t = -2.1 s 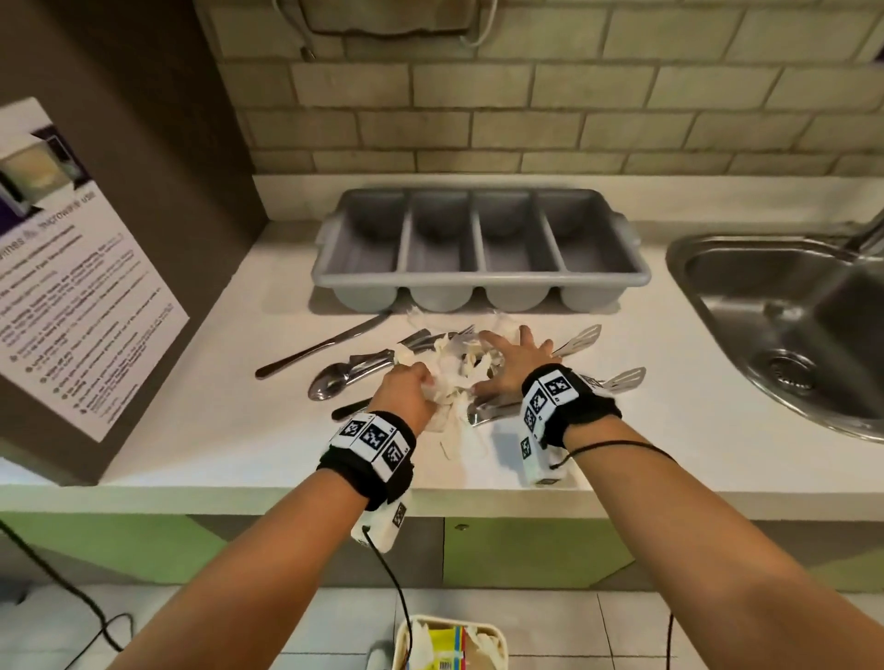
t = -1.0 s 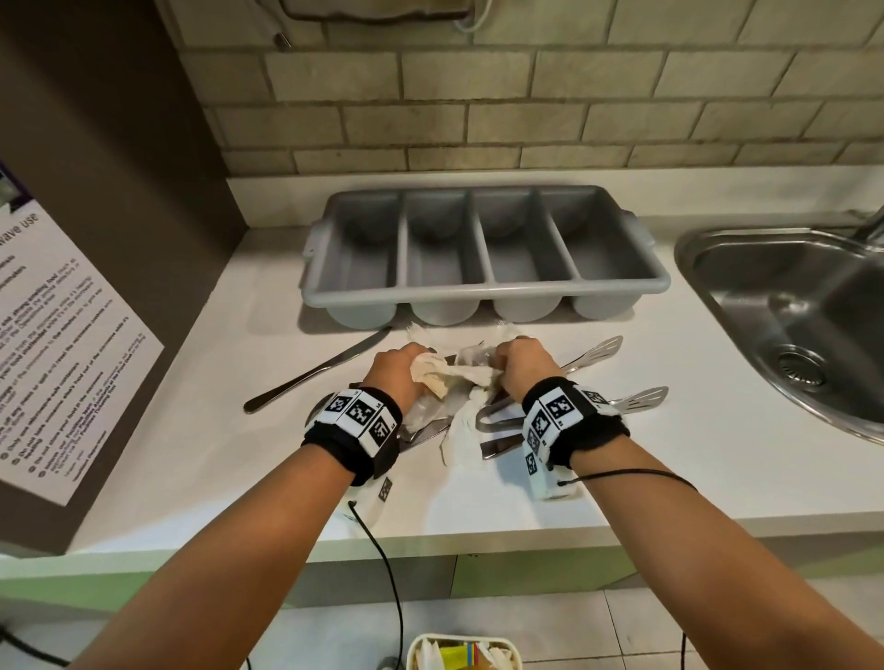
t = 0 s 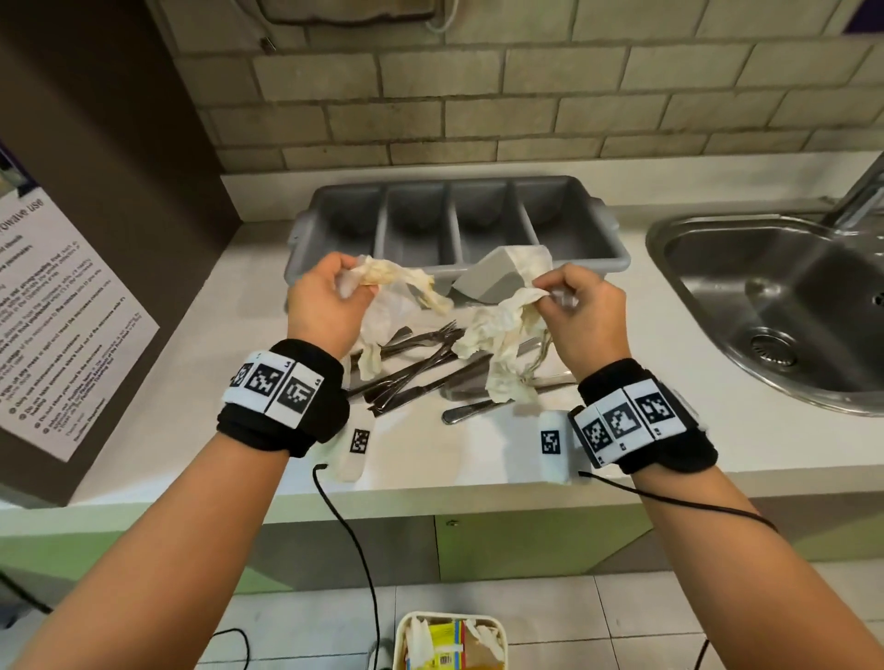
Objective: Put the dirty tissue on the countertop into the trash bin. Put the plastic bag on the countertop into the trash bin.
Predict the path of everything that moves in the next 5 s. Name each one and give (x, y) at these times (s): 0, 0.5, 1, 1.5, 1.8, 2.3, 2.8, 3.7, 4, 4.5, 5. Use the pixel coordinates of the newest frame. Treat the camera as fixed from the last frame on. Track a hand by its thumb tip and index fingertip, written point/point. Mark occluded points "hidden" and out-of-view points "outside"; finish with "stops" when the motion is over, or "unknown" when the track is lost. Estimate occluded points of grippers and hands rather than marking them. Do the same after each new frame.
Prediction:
crumpled dirty tissue: (456, 315) (517, 398) (447, 623) (427, 645) (439, 645) (455, 652) (453, 655) (443, 642) stops
left hand: (368, 280)/(359, 264) (424, 398)/(424, 387) (409, 598)/(404, 592) (413, 637)/(408, 628) (429, 631)/(430, 628) (448, 655)/(449, 629) (444, 650)/(438, 621) unknown
right hand: (541, 299)/(531, 286) (605, 374)/(607, 353) (496, 588)/(488, 575) (452, 646)/(441, 643) (461, 650)/(447, 644) outside/(466, 639) outside/(477, 659) unknown

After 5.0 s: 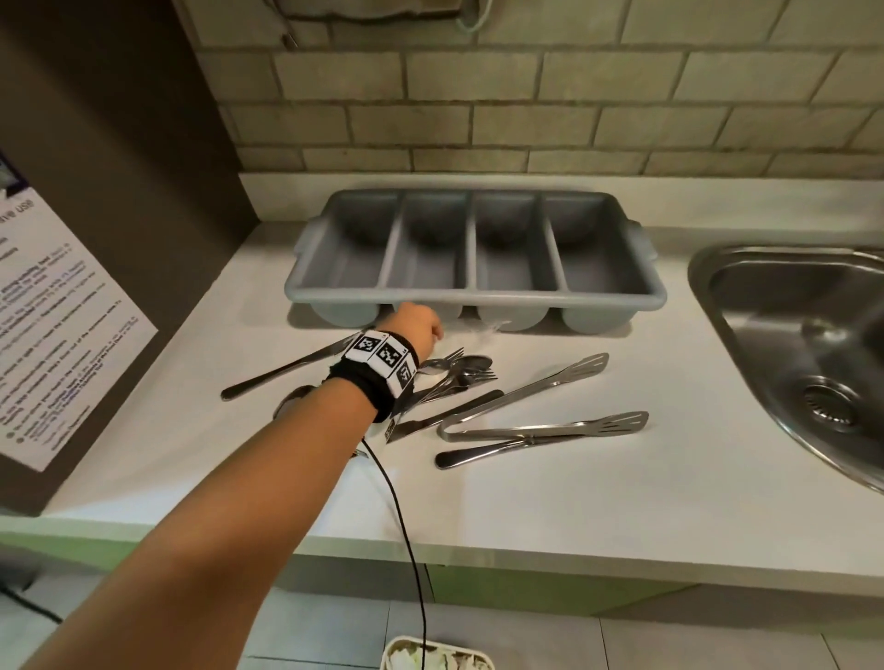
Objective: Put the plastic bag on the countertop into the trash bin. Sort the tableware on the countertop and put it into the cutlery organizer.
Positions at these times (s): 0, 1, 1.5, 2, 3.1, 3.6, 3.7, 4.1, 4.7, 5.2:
metal tongs: (541, 410) (541, 410) (541, 410) (541, 410) (541, 410) (541, 410) (543, 412) (526, 383) (507, 365) (500, 337)
steel table knife: (514, 445) (514, 445) (514, 445) (514, 445) (514, 445) (514, 445) (514, 445) (505, 433) (514, 440) (544, 417)

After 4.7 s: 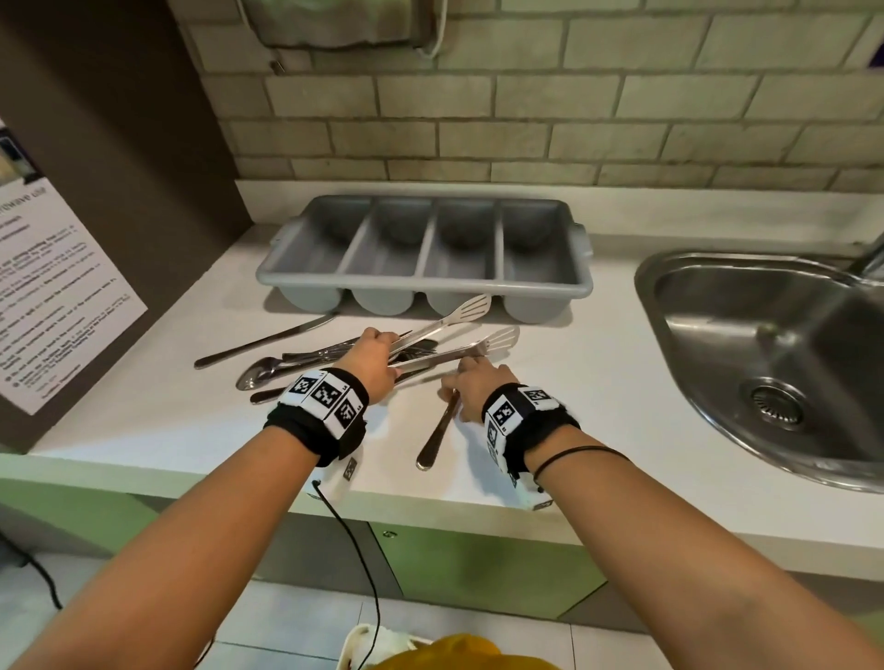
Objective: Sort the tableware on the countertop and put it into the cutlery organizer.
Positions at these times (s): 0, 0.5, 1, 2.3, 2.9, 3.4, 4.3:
metal tongs: (445, 343) (432, 314) (329, 215) (331, 244) stops
steel table knife: (449, 412) (474, 389) (447, 320) hidden hidden (399, 261) (399, 261)
large steel spoon: (283, 367) (283, 367) (283, 367) (283, 367) (283, 367) (283, 367) (299, 359)
small steel spoon: (373, 366) (373, 366) (373, 366) (373, 366) (373, 366) (373, 366) (376, 342)
left hand: (397, 366)/(395, 331) (380, 346)/(382, 308) (311, 246)/(292, 221) unknown
right hand: (463, 410)/(447, 401) (474, 391)/(466, 396) (451, 327)/(431, 303) unknown

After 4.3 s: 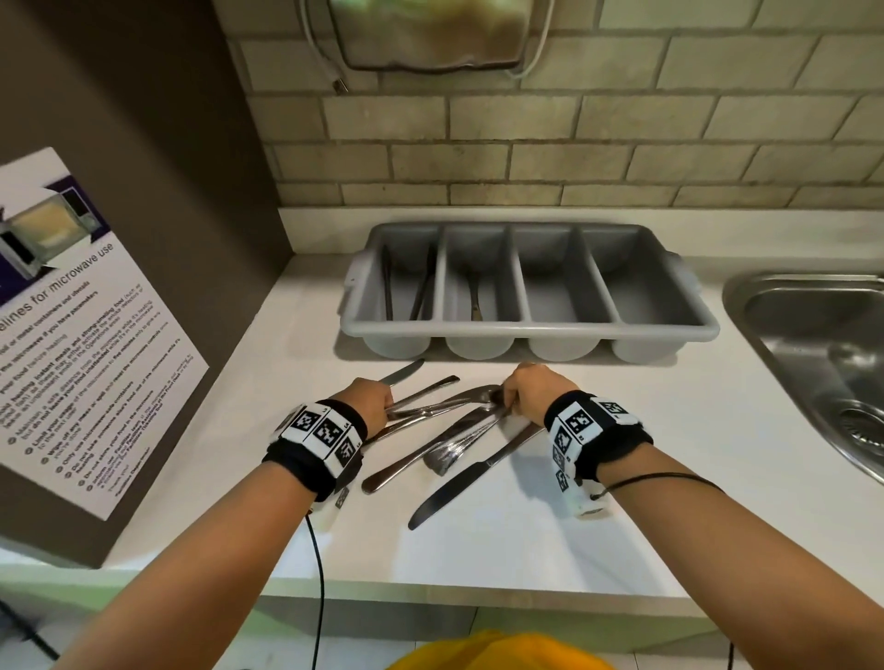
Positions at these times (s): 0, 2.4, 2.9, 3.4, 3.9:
large steel spoon: (401, 421) hidden (547, 304) stops
steel fork: (463, 442) (480, 420) (480, 420) (480, 420) (487, 411)

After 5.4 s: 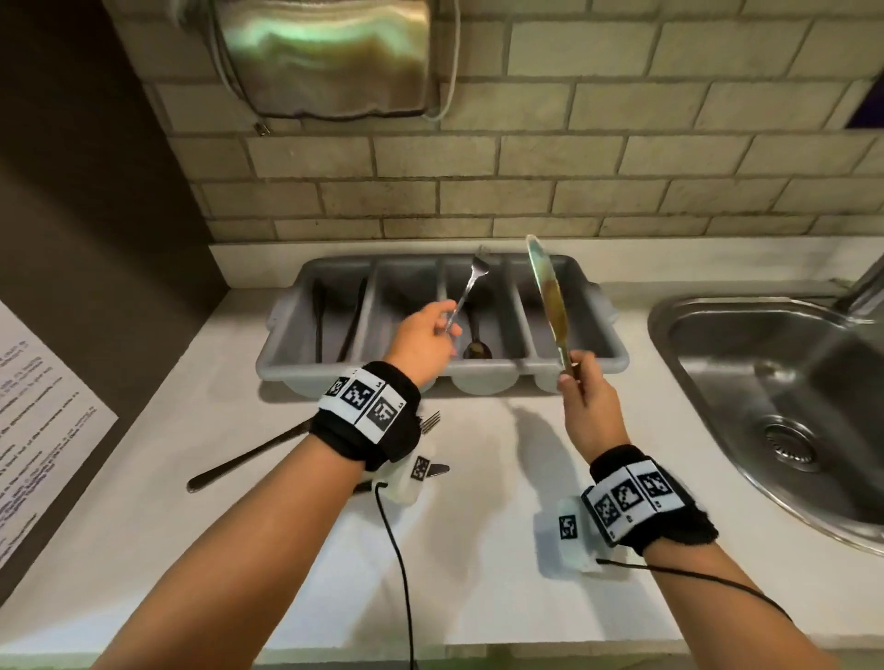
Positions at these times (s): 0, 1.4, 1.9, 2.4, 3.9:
steel fork: (463, 297) (541, 331) stops
steel table knife: (555, 315) hidden (409, 334) stops
steel fork: (421, 426) (421, 426) (421, 426) (421, 426) (398, 260)
steel table knife: (365, 447) (365, 447) (365, 447) (365, 447) (486, 372)

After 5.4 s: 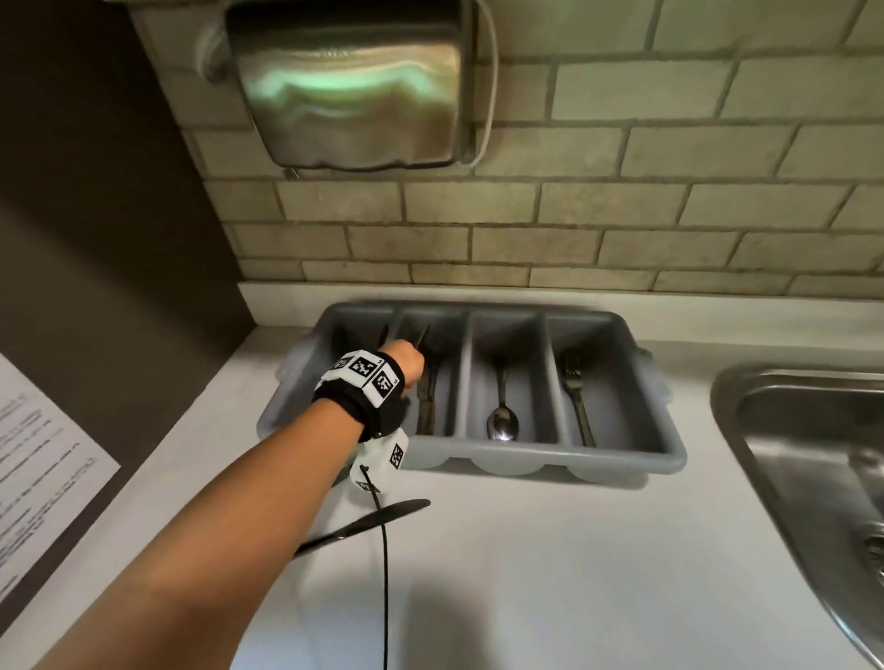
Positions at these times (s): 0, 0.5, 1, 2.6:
steel table knife: (356, 526) (356, 526) (356, 526) (343, 498)

